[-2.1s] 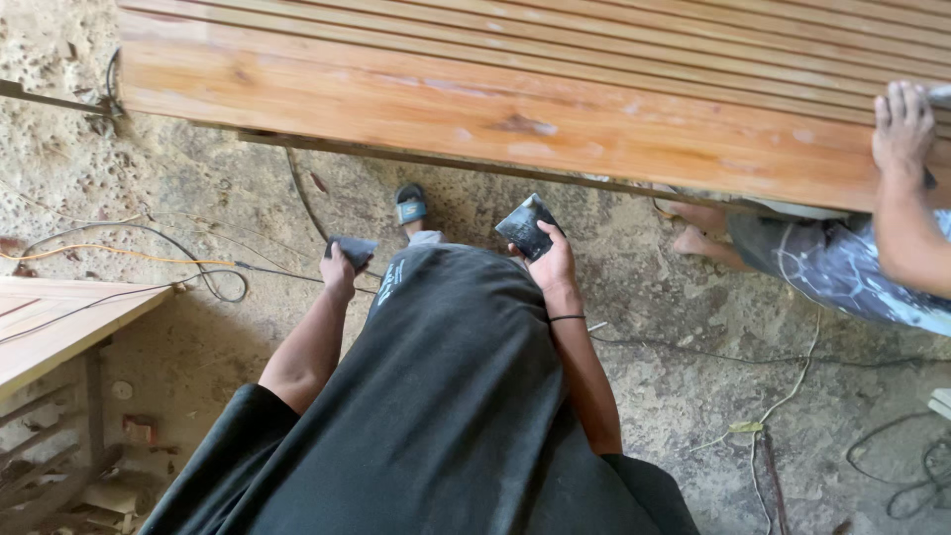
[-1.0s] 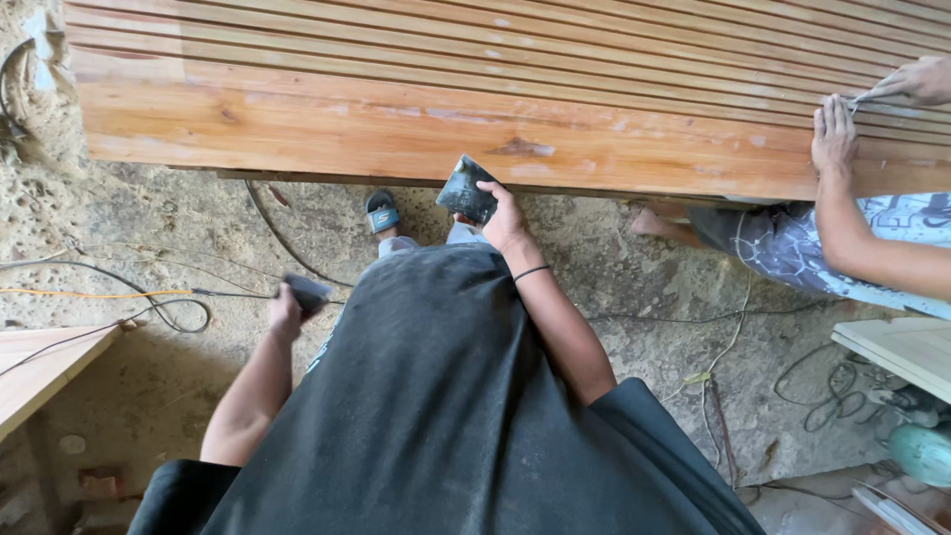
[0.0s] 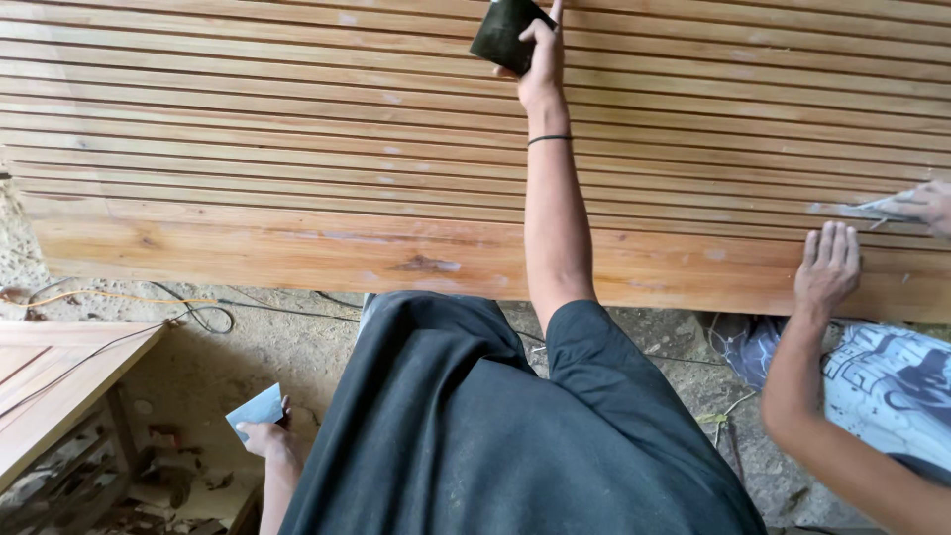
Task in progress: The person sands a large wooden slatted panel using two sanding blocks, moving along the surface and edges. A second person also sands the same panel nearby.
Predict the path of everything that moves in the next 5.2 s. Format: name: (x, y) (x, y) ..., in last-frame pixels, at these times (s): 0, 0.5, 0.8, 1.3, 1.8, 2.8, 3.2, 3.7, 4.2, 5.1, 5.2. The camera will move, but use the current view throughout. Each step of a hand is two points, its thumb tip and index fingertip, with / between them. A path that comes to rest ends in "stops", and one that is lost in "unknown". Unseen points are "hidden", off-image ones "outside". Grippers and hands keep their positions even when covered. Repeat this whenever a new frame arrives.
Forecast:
wide metal scraper with black grip: (257, 410) (259, 367) (259, 348) (284, 284) (162, 354) (83, 498) outside outside outside outside outside
small dark metal scraper: (508, 33) (491, 30) (428, 125) (371, 270) (136, 403) (9, 459) outside outside outside outside outside
left hand: (216, 393)/(231, 382) (228, 375)/(242, 359) (226, 358)/(238, 347) (243, 292)/(273, 267) (125, 357)/(149, 342) (39, 502)/(68, 480) outside outside outside outside outside
right hand: (526, 32)/outside (508, 29)/outside (450, 116)/(413, 92) (387, 270)/(366, 259) (172, 405)/(116, 407) (0, 477)/outside outside outside outside outside outside

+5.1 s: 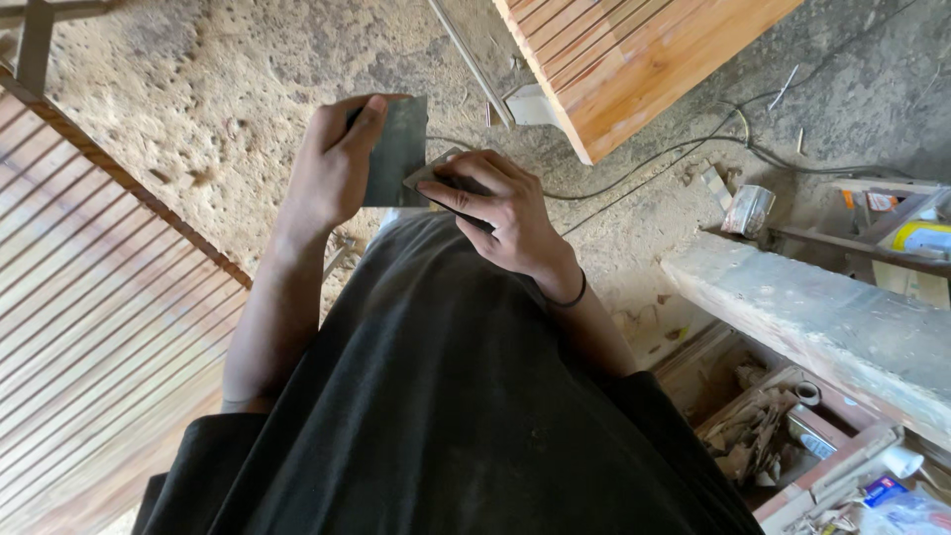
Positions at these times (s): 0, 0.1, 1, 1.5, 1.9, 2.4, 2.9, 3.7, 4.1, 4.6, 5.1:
wide metal scraper with black grip: (391, 150) (395, 138) (470, 140) (425, 133) (308, 117) (219, 134) (122, 85) outside outside outside outside
small dark metal scraper: (447, 183) (451, 186) (557, 203) (522, 167) (430, 146) (306, 151) (453, 64) outside outside outside outside
left hand: (375, 92)/(407, 102) (370, 89)/(403, 92) (410, 110)/(459, 112) (358, 102)/(375, 102) (257, 106)/(277, 95) (158, 129)/(214, 153) (79, 86)/(106, 56) outside outside outside outside
right hand: (454, 209)/(419, 182) (458, 214)/(425, 189) (556, 214)/(551, 175) (523, 184)/(496, 156) (435, 172)/(388, 145) (337, 178)/(278, 160) (456, 56)/(440, 43) outside outside outside outside

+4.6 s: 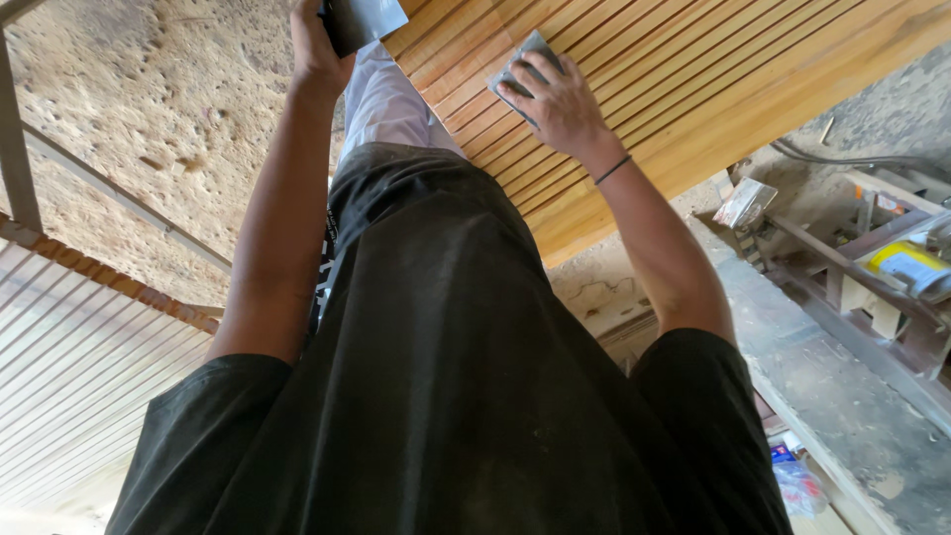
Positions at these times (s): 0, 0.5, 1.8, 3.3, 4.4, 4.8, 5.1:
wide metal scraper with black grip: (361, 19) (361, 25) (281, 147) (292, 114) (302, 118) (301, 97) (310, 81)
small dark metal scraper: (525, 74) (513, 86) (492, 56) outside outside outside outside
left hand: outside outside/(338, 2) (260, 146)/(274, 124) (264, 114)/(283, 94) (272, 115)/(289, 96) (269, 94)/(287, 73) (280, 68)/(307, 55)
right hand: (529, 108)/(500, 89) (516, 92)/(508, 65) (479, 79)/(468, 50) outside outside outside outside

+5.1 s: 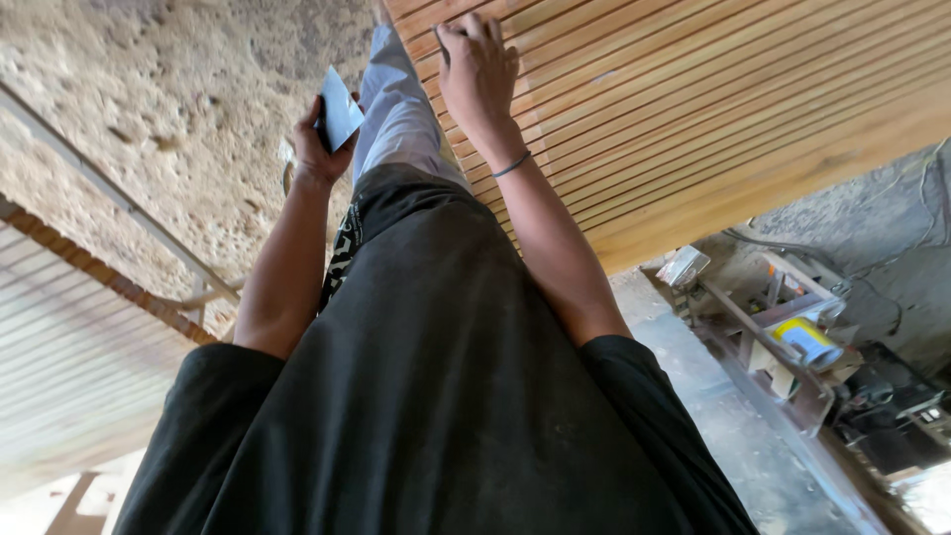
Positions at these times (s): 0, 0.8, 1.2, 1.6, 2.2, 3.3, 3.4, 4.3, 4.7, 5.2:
wide metal scraper with black grip: (339, 110) (467, 112) (469, 102) (451, 46) (448, 86) (470, 62) (490, 55) (458, 98) (510, 188) (510, 142)
small dark metal scraper: (447, 42) (539, 175) (555, 151) (563, 103) (598, 31) (568, 51) (568, 52) (573, 183) (616, 211) (639, 223)
left hand: (313, 94)/(341, 87) (431, 84)/(452, 81) (445, 78)/(450, 68) (417, 3)/outside (454, 47)/(477, 73) (462, 27)/(494, 44) (473, 19)/(499, 26) (426, 60)/(470, 49) (524, 151)/(518, 138) (488, 115)/(506, 103)
right hand: (443, 52)/(440, 24) (540, 171)/(524, 149) (543, 172)/(528, 147) (555, 112)/(546, 93) (596, 57)/(575, 25) (571, 55)/(551, 33) (570, 62)/(550, 31) (568, 179)/(575, 149) (598, 192)/(629, 174) (632, 224)/(637, 208)

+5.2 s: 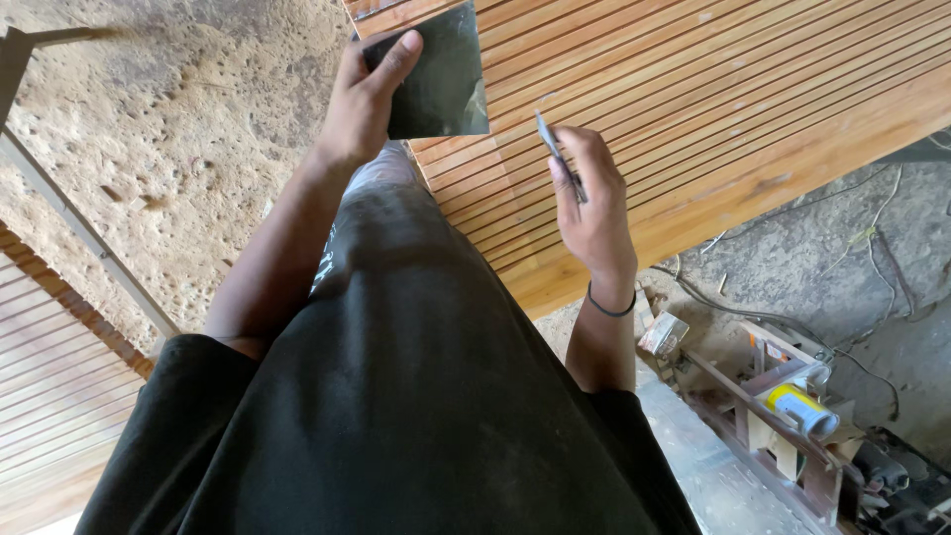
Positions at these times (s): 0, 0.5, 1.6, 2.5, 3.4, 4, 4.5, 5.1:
wide metal scraper with black grip: (435, 77) (432, 91) (289, 89) outside outside outside outside outside
small dark metal scraper: (559, 155) (497, 138) (434, 191) (366, 47) (358, 115) (459, 217) (467, 211) (467, 116)
left hand: (410, 39)/(432, 46) (420, 64)/(423, 85) (242, 59)/(268, 59) outside outside outside outside outside
right hand: (553, 158)/(554, 139) (493, 160)/(478, 123) (432, 191)/(422, 166) (362, 48)/(370, 23) (352, 109)/(366, 96) (456, 214)/(461, 198) (465, 209)/(469, 194) (463, 113)/(470, 97)

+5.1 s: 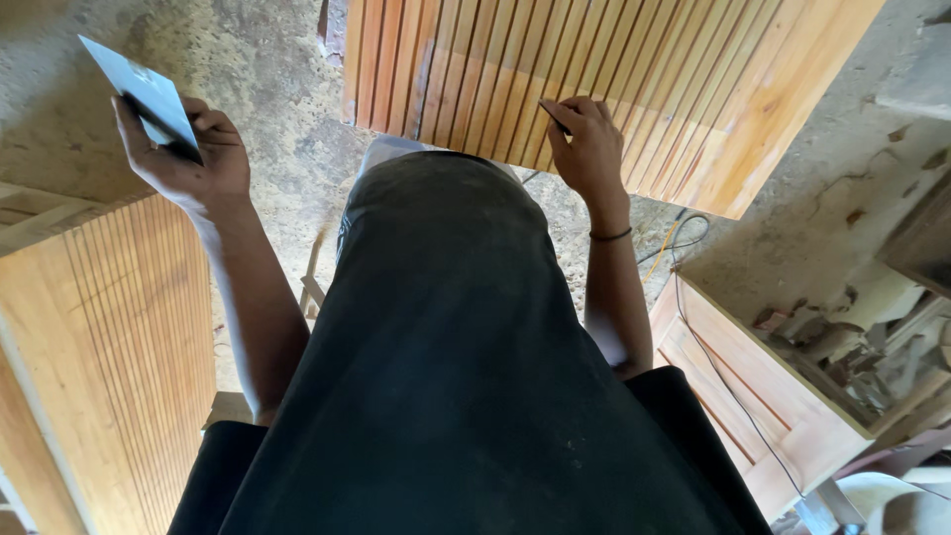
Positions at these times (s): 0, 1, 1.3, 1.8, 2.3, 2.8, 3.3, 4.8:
wide metal scraper with black grip: (149, 101) (181, 181) (235, 202) (301, 198) (310, 177) (308, 146) (349, 107) (425, 59)
small dark metal scraper: (557, 117) outside outside outside outside outside outside (548, 114)
left hand: (113, 106)/(138, 87) (153, 192)/(175, 167) (212, 209)/(224, 187) (274, 206)/(290, 185) (279, 184)/(297, 160) (272, 148)/(282, 125) (305, 103)/(333, 76) (371, 33)/(409, 18)
right hand: (552, 120)/(545, 101) outside outside outside outside outside outside (552, 140)/(520, 112)

